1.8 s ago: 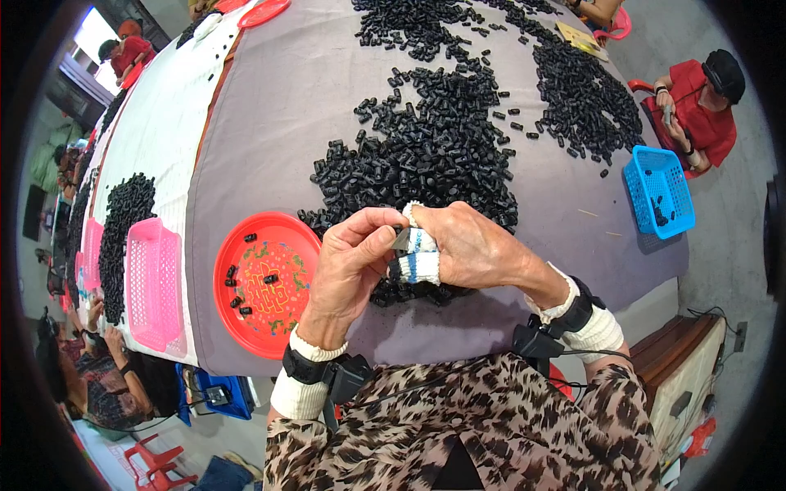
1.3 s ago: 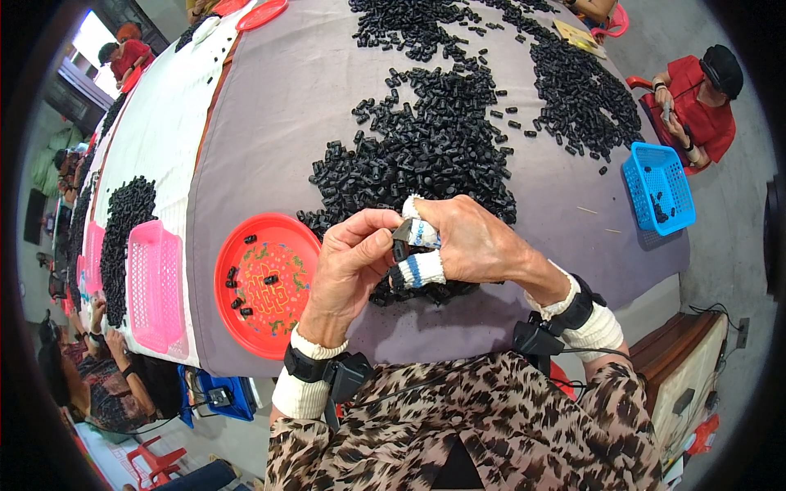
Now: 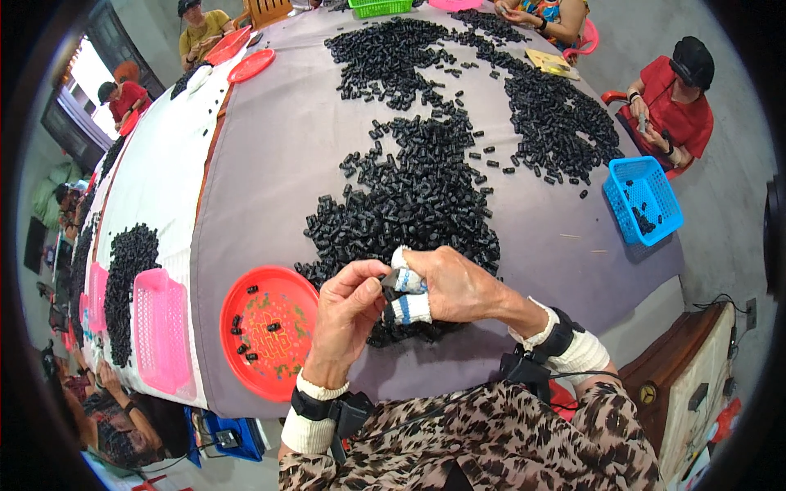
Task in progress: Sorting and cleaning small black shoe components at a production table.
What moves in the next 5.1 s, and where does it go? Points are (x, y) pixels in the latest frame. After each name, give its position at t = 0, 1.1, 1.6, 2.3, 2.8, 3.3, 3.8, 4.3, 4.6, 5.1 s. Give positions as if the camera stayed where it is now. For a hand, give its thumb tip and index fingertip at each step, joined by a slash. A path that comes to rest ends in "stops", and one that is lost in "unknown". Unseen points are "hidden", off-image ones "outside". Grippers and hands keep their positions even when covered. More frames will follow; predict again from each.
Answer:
small tape-wrapped trimming blade: (395, 279) (404, 254) (400, 262) (400, 269) (400, 273) (399, 279) (399, 276) (400, 281) (402, 279) (407, 265)
small black shoe component: (388, 293) (391, 273) (394, 277) (396, 283) (395, 285) (390, 281) (392, 290) (395, 293) (396, 292) (389, 282)
left hand: (373, 281)/(381, 266) (376, 269)/(391, 252) (373, 270)/(390, 253) (379, 272)/(393, 258) (380, 274)/(393, 260) (376, 273)/(391, 260) (374, 278)/(391, 265) (379, 279)/(394, 268) (381, 280)/(396, 267) (376, 278)/(389, 261)
right hand: (393, 310)/(411, 283) (389, 296)/(411, 266) (390, 300)/(408, 273) (397, 302)/(413, 276) (395, 307)/(416, 280) (395, 307)/(414, 281) (395, 314)/(413, 282) (398, 311)/(418, 284) (399, 309)/(420, 284) (395, 305)/(410, 279)

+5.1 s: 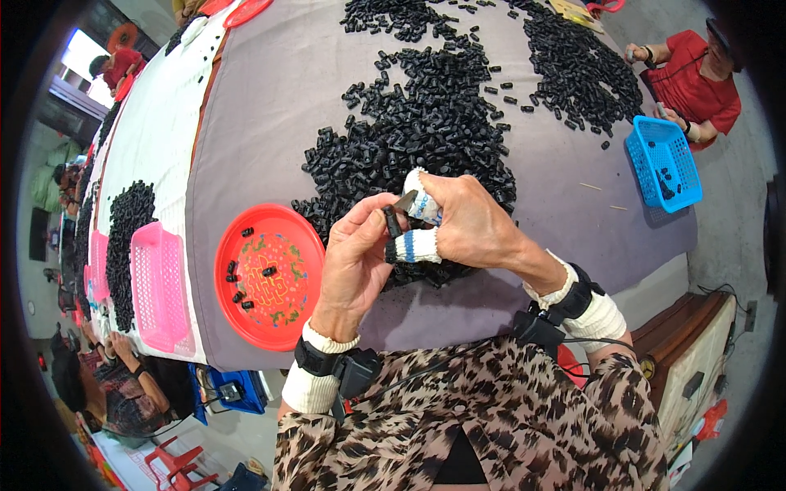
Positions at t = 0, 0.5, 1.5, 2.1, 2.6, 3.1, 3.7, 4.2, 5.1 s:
small tape-wrapped trimming blade: (411, 201) (404, 202) (490, 188) (409, 172) (335, 196) (364, 195) (387, 192) (371, 205) (373, 221)
small black shoe component: (392, 222) (385, 216) (237, 259) stops
small black shoe component: hidden hidden hidden (387, 208) (326, 228) (341, 221) (359, 215) (364, 224) (366, 234)
left hand: (375, 216)/(392, 197) (379, 218)/(385, 197) (444, 214)/(442, 199) (379, 203)/(378, 196) (310, 221)/(317, 209) (320, 219)/(327, 209) (336, 204)/(353, 188) (341, 210)/(358, 191) (352, 212)/(364, 197)
right hand: (396, 248)/(415, 218) (395, 240)/(417, 211) (499, 191)/(494, 195) (410, 197)/(403, 186) (325, 236)/(329, 206) (343, 234)/(347, 210) (367, 231)/(382, 202) (366, 251)/(391, 211) (373, 246)/(394, 218)

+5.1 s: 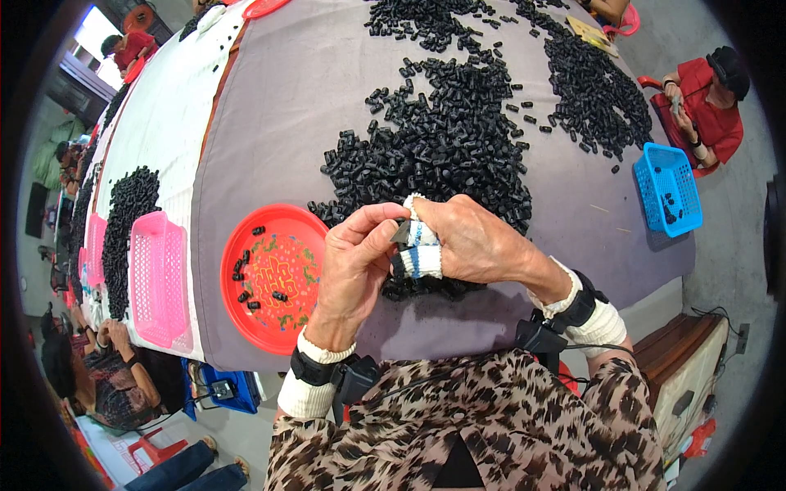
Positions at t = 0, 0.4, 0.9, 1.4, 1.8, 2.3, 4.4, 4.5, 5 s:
small tape-wrapped trimming blade: (405, 232) (417, 214) (413, 213) (415, 206) (408, 211) (406, 219) (413, 232) stops

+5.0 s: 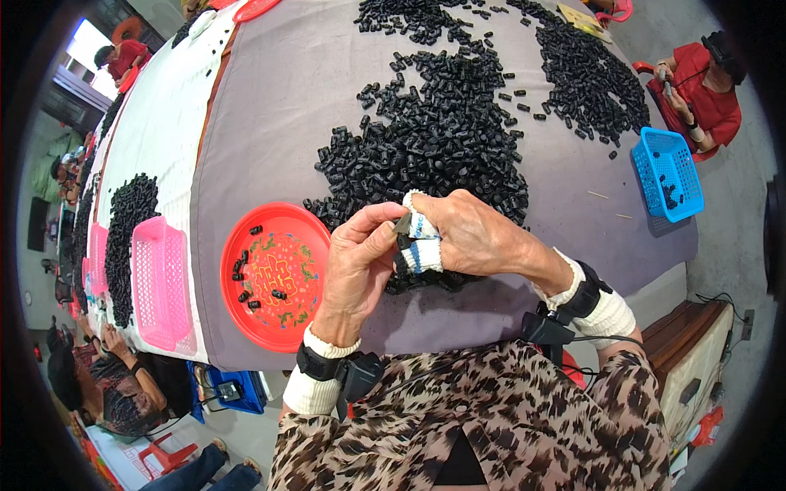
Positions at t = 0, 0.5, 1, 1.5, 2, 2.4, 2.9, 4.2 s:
right hand: (405, 252)/(427, 225) (403, 257)/(427, 229) (409, 256)/(426, 231) (413, 257)/(431, 230) (426, 255)/(432, 232) (413, 258)/(424, 225) (408, 259)/(431, 225) (413, 255)/(430, 228)

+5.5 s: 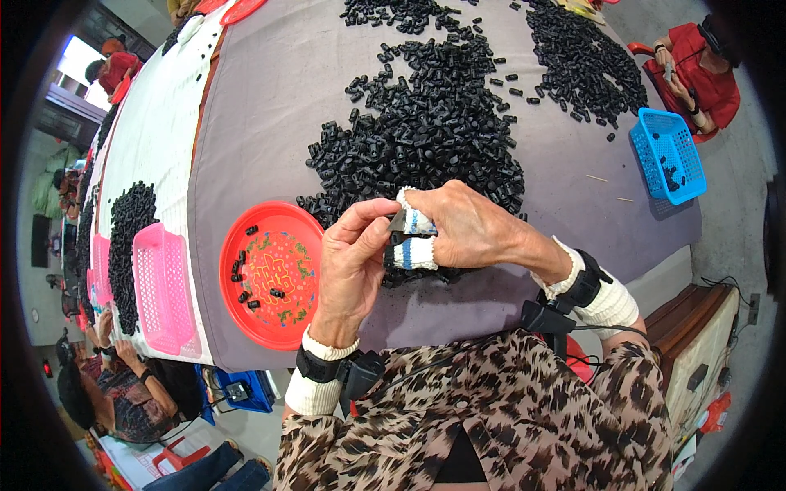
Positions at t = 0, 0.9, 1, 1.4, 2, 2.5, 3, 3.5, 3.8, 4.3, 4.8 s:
small tape-wrapped trimming blade: (402, 221) (402, 222) (401, 228) (409, 206) (405, 206) (432, 169) (494, 150) (496, 161) (480, 158) (371, 180) (366, 183)
small black shoe component: (397, 237) (398, 238) (398, 242) (388, 224) (393, 226) (307, 229) (241, 289) stops
small black shoe component: hidden hidden hidden hidden hidden hidden hidden hidden (427, 188) (330, 211) (347, 206)
left hand: (380, 220)/(390, 205) (385, 222)/(392, 207) (385, 222)/(395, 206) (375, 220)/(384, 197) (375, 216)/(387, 196) (294, 225)/(297, 209) (400, 219)/(397, 207) (445, 202)/(440, 186) (429, 196)/(419, 197) (308, 213)/(321, 184) (327, 210)/(339, 178)
right hand: (402, 250)/(418, 222) (406, 250)/(420, 225) (407, 251)/(420, 223) (398, 243)/(414, 214) (400, 245)/(417, 216) (420, 203)/(433, 181) (508, 166)/(499, 168) (493, 183)/(499, 182) (477, 181)/(484, 181) (361, 230)/(374, 199) (351, 235)/(378, 192)

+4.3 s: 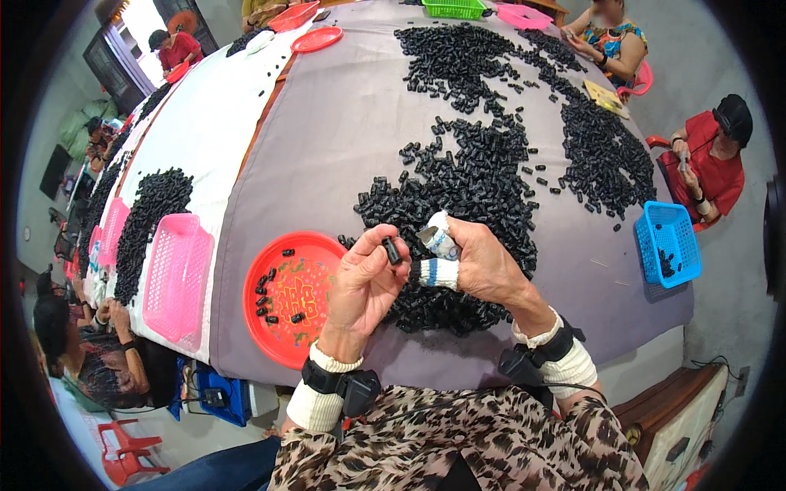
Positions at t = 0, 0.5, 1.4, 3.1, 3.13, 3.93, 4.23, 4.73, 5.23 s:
small tape-wrapped trimming blade: (430, 234) (427, 236) (433, 241) (437, 256) (437, 259) (443, 236) (435, 243) (433, 246) (431, 254)
small black shoe component: (392, 250) (408, 250) (429, 256) (434, 268) (433, 270) (428, 252) (427, 258) (427, 259) (424, 264)
left hand: (375, 248)/(388, 227) (392, 249)/(405, 226) (415, 248)/(425, 229) (425, 256)/(432, 240) (425, 255)/(432, 240) (419, 241)/(430, 228) (417, 242)/(428, 230) stops
right hand: (415, 271)/(427, 250) (410, 272)/(432, 245) (428, 277)/(450, 252) (434, 284)/(450, 263) (434, 283)/(449, 263) (431, 270)/(451, 248) (428, 275)/(448, 253) stops

